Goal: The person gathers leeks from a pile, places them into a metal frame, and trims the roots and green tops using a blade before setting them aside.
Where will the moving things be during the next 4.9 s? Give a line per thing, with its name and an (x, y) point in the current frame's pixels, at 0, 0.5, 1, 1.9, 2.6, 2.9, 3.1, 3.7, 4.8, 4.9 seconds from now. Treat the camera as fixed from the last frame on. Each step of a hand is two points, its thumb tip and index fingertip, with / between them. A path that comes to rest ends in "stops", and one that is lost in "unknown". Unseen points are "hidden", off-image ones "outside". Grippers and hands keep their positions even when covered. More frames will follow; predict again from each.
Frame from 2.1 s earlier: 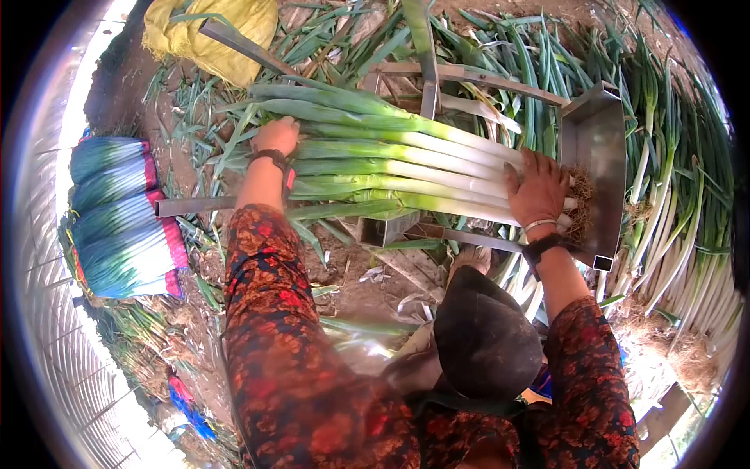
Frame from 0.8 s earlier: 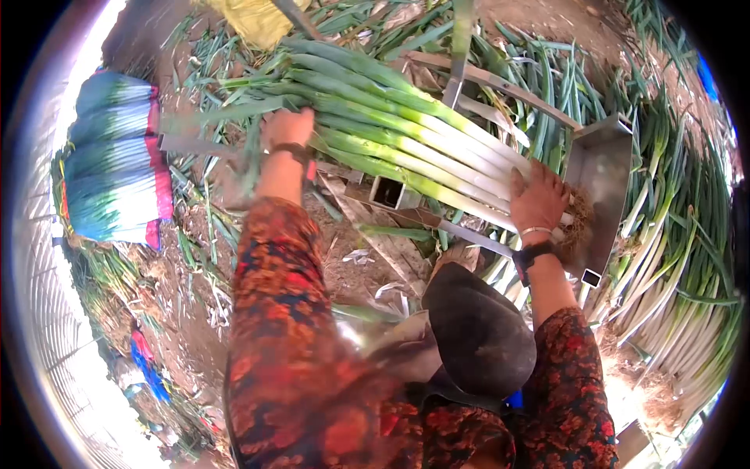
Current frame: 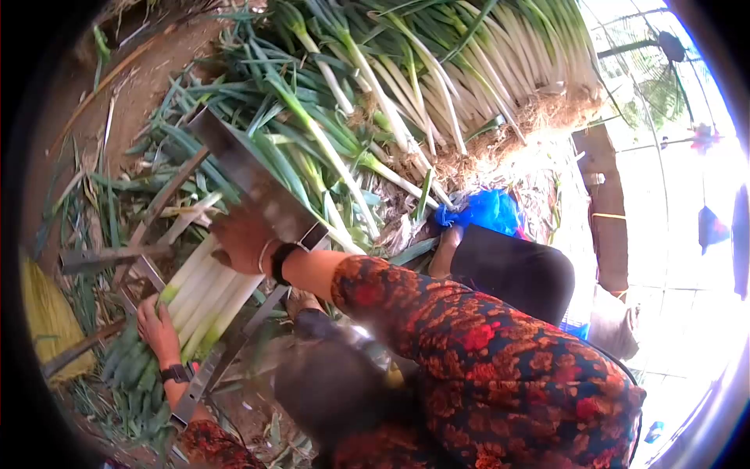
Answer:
long white and green leek: (375, 94) (381, 73) (390, 144) (120, 261) (156, 274) (157, 284) (158, 289) (151, 296) (175, 261) (175, 261)
left hand: (159, 304)/(153, 296) (159, 302)/(155, 298) (157, 302)/(153, 298) (162, 305)/(148, 296) (162, 303)/(153, 299) (159, 309)/(143, 302) (163, 307)/(147, 294) (114, 314)/(107, 308) (162, 302)/(146, 287) (161, 301)/(146, 286)
right hand: (220, 260)/(216, 232) (437, 132)/(448, 124) (376, 237)/(374, 243) (251, 366)/(217, 321) (165, 274)/(157, 254) (170, 272)/(166, 258) (182, 280)/(169, 259) (190, 280)/(173, 255) (251, 177)/(244, 163) (334, 122)/(332, 117)

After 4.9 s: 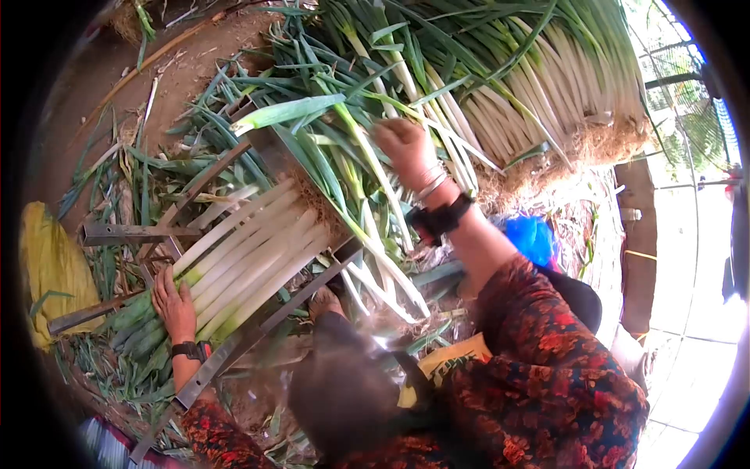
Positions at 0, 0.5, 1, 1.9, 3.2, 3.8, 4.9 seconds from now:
long white and green leek: (404, 76) (409, 89) (388, 138) (79, 380) (200, 236) (200, 236) hidden
long white and green leek: hidden hidden hidden hidden (446, 102) (435, 178) (116, 294)
right hand: (375, 133)/(374, 128) (413, 179)/(418, 176) (399, 234)/(392, 232) (151, 347)/(126, 322) (469, 145)/(475, 141) (418, 257)/(408, 258) (137, 293)/(123, 276)

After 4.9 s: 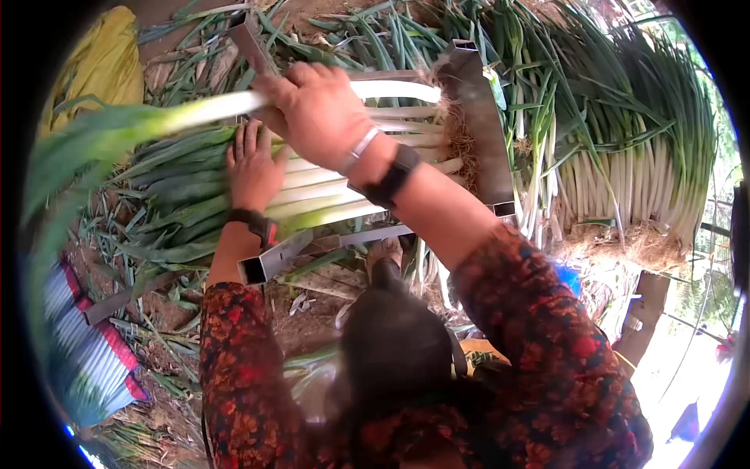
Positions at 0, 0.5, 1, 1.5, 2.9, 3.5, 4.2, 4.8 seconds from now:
long white and green leek: (217, 109) (279, 111) (294, 106) stops
handful of leeks with bushy roots: hidden hidden hidden hidden (580, 181) (492, 192) (477, 218) (467, 210)
right hand: (271, 117)/(267, 88) (328, 109)/(325, 93) (316, 142)/(312, 120) (520, 216)/(528, 214) (577, 216)/(583, 217) (483, 237)/(488, 240) (463, 270)/(470, 265) (447, 267)/(455, 257)

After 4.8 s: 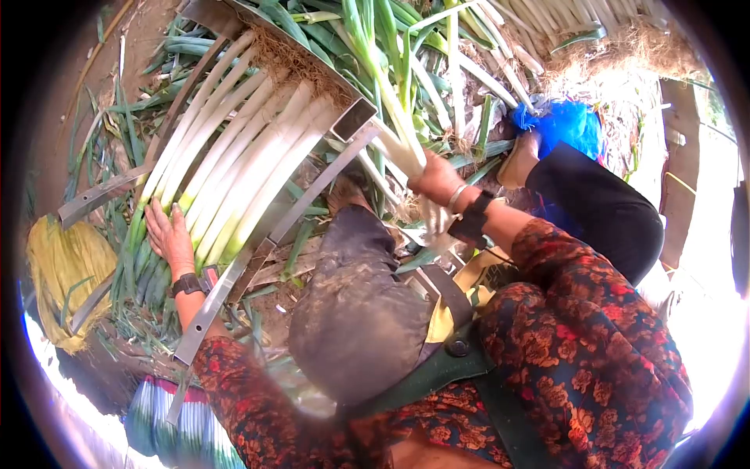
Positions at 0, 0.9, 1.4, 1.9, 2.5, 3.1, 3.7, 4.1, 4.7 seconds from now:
handful of leeks with bushy roots: (391, 106) (579, 32) hidden (701, 212) (656, 204) (670, 237) hidden hidden (192, 213)
left hand: (176, 207)/(153, 197) (77, 298)/(77, 263) unknown
right hand: (404, 183)/(413, 162) (670, 87)/(664, 72) unknown

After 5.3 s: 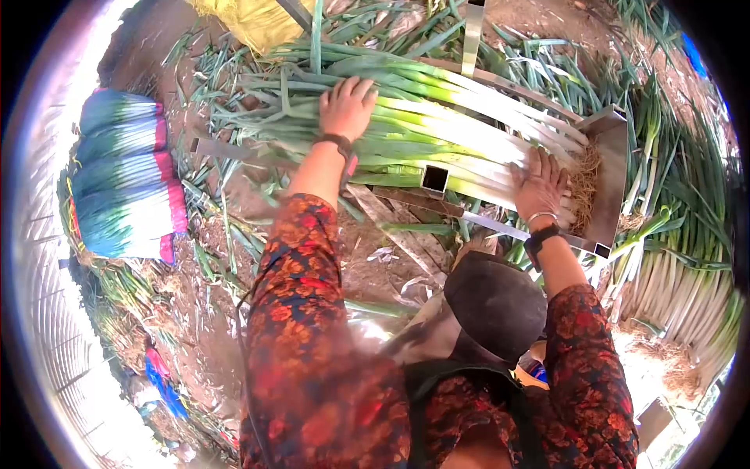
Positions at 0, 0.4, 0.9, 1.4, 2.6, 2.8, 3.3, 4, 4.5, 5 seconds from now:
handful of leeks with bushy roots: (404, 123) (418, 134) (445, 130) stops
pair of leeks: hidden hidden hidden (633, 250) (633, 250) (625, 264) (621, 258) (648, 306) (658, 310) (659, 310)
left hand: (375, 91)/(370, 80) (399, 150)/(392, 144) (374, 250)/(367, 247) (470, 111)/(473, 100) (648, 311)/(651, 303) (656, 287)/(656, 281) (665, 286)/(664, 284) (631, 289)/(627, 283) (661, 303)/(644, 297) (685, 285)/(688, 272)
right hand: (514, 168)/(536, 147) (513, 167)/(537, 148) (514, 166)/(537, 149) (514, 169)/(538, 149) (551, 311)/(550, 310) (566, 290)/(565, 292) (567, 273)/(572, 277) (596, 312)/(590, 305) (561, 401)/(580, 386) (564, 392)/(573, 390)

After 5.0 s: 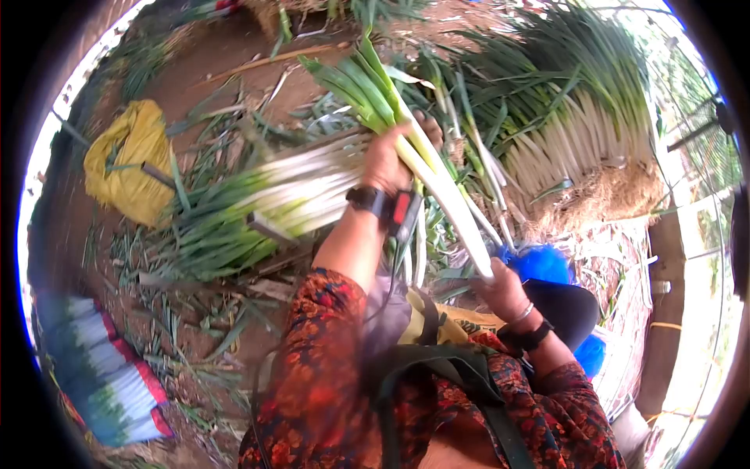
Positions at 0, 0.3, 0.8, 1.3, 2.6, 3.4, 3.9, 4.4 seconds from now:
pair of leeks: (416, 152) (297, 149) (264, 177) stops
left hand: (407, 122)/(418, 116) (233, 119)/(248, 108) (247, 199)/(247, 202) (274, 169)/(264, 157) (179, 220)/(171, 217) (230, 207)/(225, 196) (229, 196)/(222, 196) (200, 199)/(200, 201)
right hand: (472, 280)/(482, 273) (425, 222)/(427, 194) (345, 161)/(347, 146) (329, 169)/(340, 152) (331, 175)/(339, 159) (328, 170)/(338, 155) stops

